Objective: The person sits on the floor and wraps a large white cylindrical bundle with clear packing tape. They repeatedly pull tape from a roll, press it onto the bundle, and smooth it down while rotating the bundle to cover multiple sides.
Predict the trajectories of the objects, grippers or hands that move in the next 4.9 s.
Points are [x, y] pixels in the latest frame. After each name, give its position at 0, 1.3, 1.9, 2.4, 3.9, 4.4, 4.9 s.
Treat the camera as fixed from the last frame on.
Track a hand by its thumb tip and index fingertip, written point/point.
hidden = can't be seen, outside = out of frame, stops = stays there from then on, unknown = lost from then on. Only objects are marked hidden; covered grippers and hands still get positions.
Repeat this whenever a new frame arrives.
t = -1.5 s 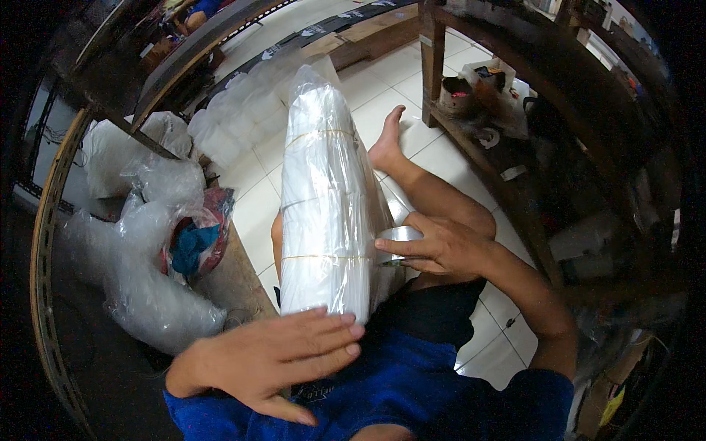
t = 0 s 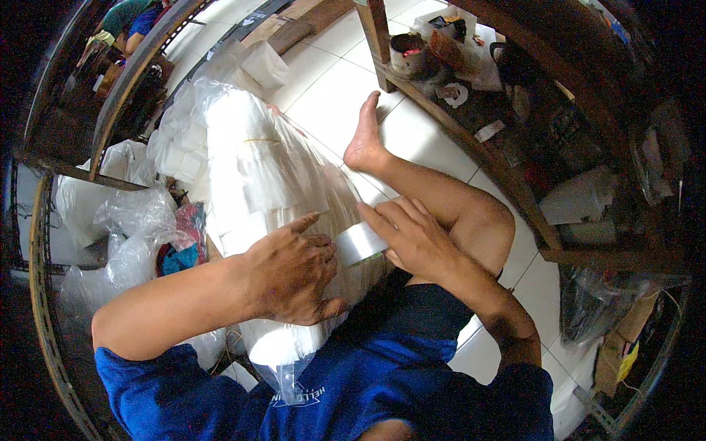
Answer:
white plastic-wrapped bundle: [276, 215] [260, 230] stops
clear packing tape roll: [362, 241] [390, 241] [400, 242] [412, 234] [420, 222] [418, 222] [431, 170]
knife with wrapped handle: [490, 131] [486, 137] [512, 234] [440, 299] [369, 280] [373, 279] [411, 297]
left hand: [338, 305]/[315, 271] [347, 262]/[358, 245] [365, 260]/[365, 248] [372, 258]/[381, 248] [370, 241]/[375, 238] [371, 244]/[376, 239] [401, 199]/[402, 182]
right hand: [387, 240]/[361, 207] [484, 123]/[500, 112] [522, 217]/[508, 193] [413, 301]/[423, 260] [357, 256]/[356, 243] [359, 258]/[359, 248] [395, 249]/[393, 239]

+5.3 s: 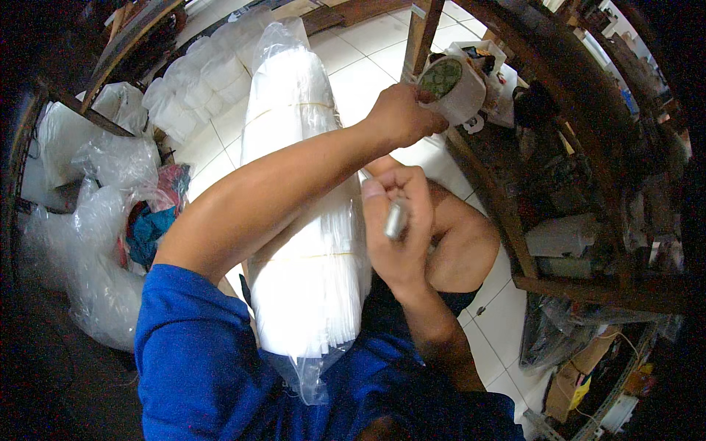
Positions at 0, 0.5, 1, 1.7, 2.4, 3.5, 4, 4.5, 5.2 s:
clear packing tape roll: [450, 90] [455, 85] outside [152, 186] [241, 240] [175, 193] [423, 157] [515, 172] [460, 239]
knife with wrapped handle: [395, 218] [370, 220] [499, 150] hidden hidden hidden hidden hidden [504, 160]
left hand: [445, 127]/[433, 112] [449, 121]/[436, 104] [479, 34]/[476, 31] [172, 211]/[170, 197] [251, 254]/[248, 248] [196, 219]/[169, 163] [358, 136]/[351, 127] [443, 174]/[449, 163] [264, 58]/[254, 25]
right hand: [370, 189]/[377, 185] [357, 211]/[372, 195] [489, 160]/[506, 152] [493, 153]/[502, 136] [359, 395]/[298, 356] [267, 323]/[145, 221] [392, 217]/[417, 168] [464, 186]/[476, 148] [447, 241]/[457, 224]

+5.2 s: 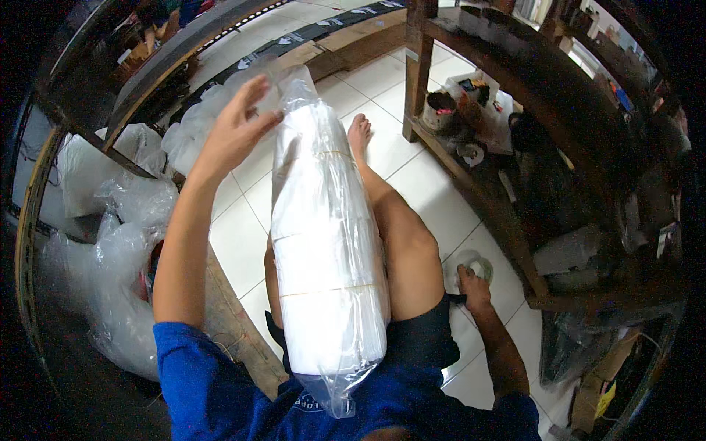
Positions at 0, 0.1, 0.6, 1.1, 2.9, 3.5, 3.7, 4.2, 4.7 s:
white plastic-wrapped bundle: [325, 237] [329, 232] [328, 228] [331, 230] [341, 246] [331, 243] [339, 243] [340, 246] [338, 259]
left hand: [282, 114]/[271, 81] [299, 108]/[293, 92] [318, 79]/[324, 82] [308, 101]/[306, 93] [319, 137]/[317, 128] [310, 189]/[308, 164] [323, 190]/[313, 160] [330, 192]/[311, 138] [319, 212]/[312, 155]
right hand: [461, 271]/[469, 253] [464, 272]/[472, 259] [409, 145]/[413, 123] [314, 110]/[318, 105] [323, 154]/[328, 146] [309, 124]/[326, 117] [320, 145]/[333, 139] [319, 168]/[328, 163] [405, 195]/[400, 169]

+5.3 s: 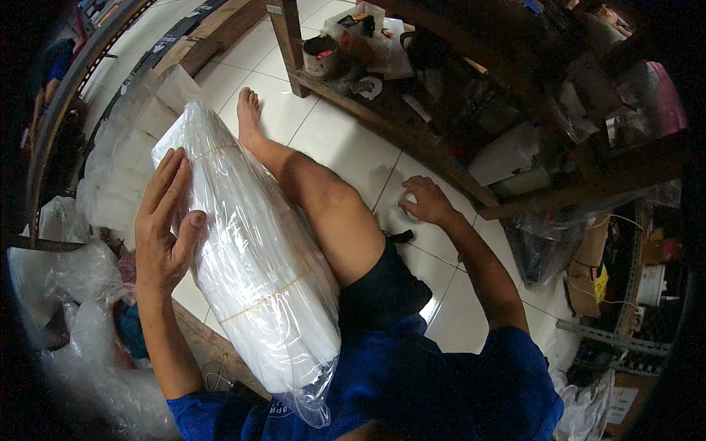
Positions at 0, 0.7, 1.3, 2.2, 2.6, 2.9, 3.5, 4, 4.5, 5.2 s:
white plastic-wrapped bundle: [256, 254] [254, 252] [250, 253] [225, 261] [210, 269] [216, 266] [242, 248] [252, 242] [255, 242] [263, 234]
clear packing tape roll: [413, 205] [407, 205] [405, 203] [329, 155] [127, 198] [128, 169] [110, 152] [109, 151] [108, 153] [116, 149]
left hand: [203, 211]/[187, 161] [204, 212]/[186, 162] [204, 214]/[185, 164] [202, 214]/[181, 171] [199, 221]/[139, 178] [192, 207]/[167, 173] [161, 171]/[163, 170] [159, 165]/[168, 167] [160, 169]/[169, 171] [167, 169]/[173, 172]
right hand: [403, 204]/[405, 184] [402, 210]/[399, 198] [397, 206]/[398, 197] [358, 81]/[356, 74] [137, 96]/[154, 105] [141, 80]/[154, 94] [177, 113]/[178, 116] [199, 115]/[212, 115] [226, 135]/[227, 134] [214, 121]/[216, 128]

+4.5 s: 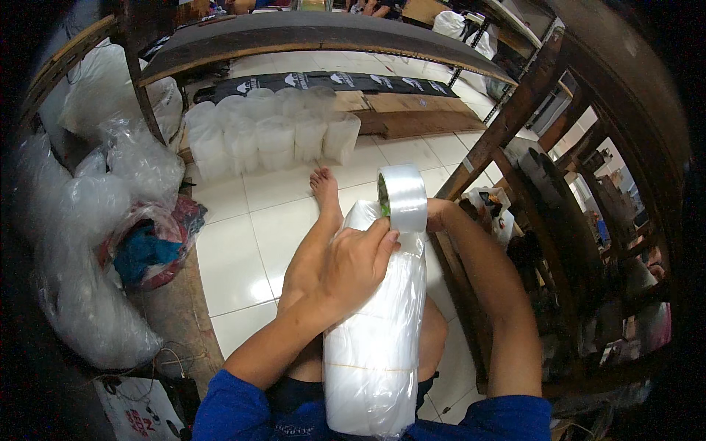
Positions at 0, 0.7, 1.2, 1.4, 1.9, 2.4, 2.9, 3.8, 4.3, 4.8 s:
white plastic-wrapped bundle: [375, 320] [374, 317] [375, 310] [378, 312] [380, 315] [378, 330] [377, 339] [372, 338] [371, 335] [376, 358]
clear packing tape roll: [403, 198] [403, 201] [401, 201] [408, 201] [405, 201] [405, 214] [423, 242] [400, 387] [401, 408] [403, 404]
left hand: [395, 235]/[390, 238] [395, 238]/[390, 241] [394, 239]/[389, 240] [401, 239]/[395, 238] [397, 241]/[393, 239] [378, 269]/[379, 230] [373, 270]/[373, 218] [365, 269]/[372, 225] [367, 275]/[379, 227] outside/[356, 418]
right hand: [393, 229]/[384, 225] [379, 205]/[366, 205] [363, 185]/[331, 200] [366, 201]/[346, 213] [442, 149]/[417, 155] [401, 190]/[392, 172] [438, 205]/[424, 184] [402, 398]/[408, 342] [405, 414]/[414, 364] [405, 408]/[416, 363]

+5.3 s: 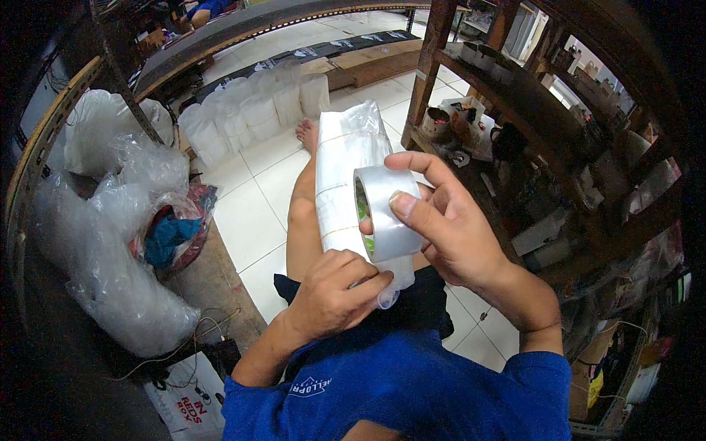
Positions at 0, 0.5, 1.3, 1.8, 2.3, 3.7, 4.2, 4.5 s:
clear packing tape roll: [387, 212] [394, 258] [392, 337] [388, 342] [376, 330] [374, 339] [377, 336] hidden
left hand: [376, 296]/[389, 279] [369, 244]/[373, 226] [368, 239]/[325, 177] [360, 234]/[317, 173] [360, 247]/[320, 185] [398, 303]/[374, 228] [412, 209]/[389, 159] [415, 307]/[411, 246]
right hand: [393, 200]/[385, 168] [401, 257]/[387, 204] [393, 353]/[382, 337] [389, 358]/[377, 346] [376, 344]/[366, 335] [373, 333]/[366, 323] [371, 326]/[363, 319] [374, 330]/[370, 325]

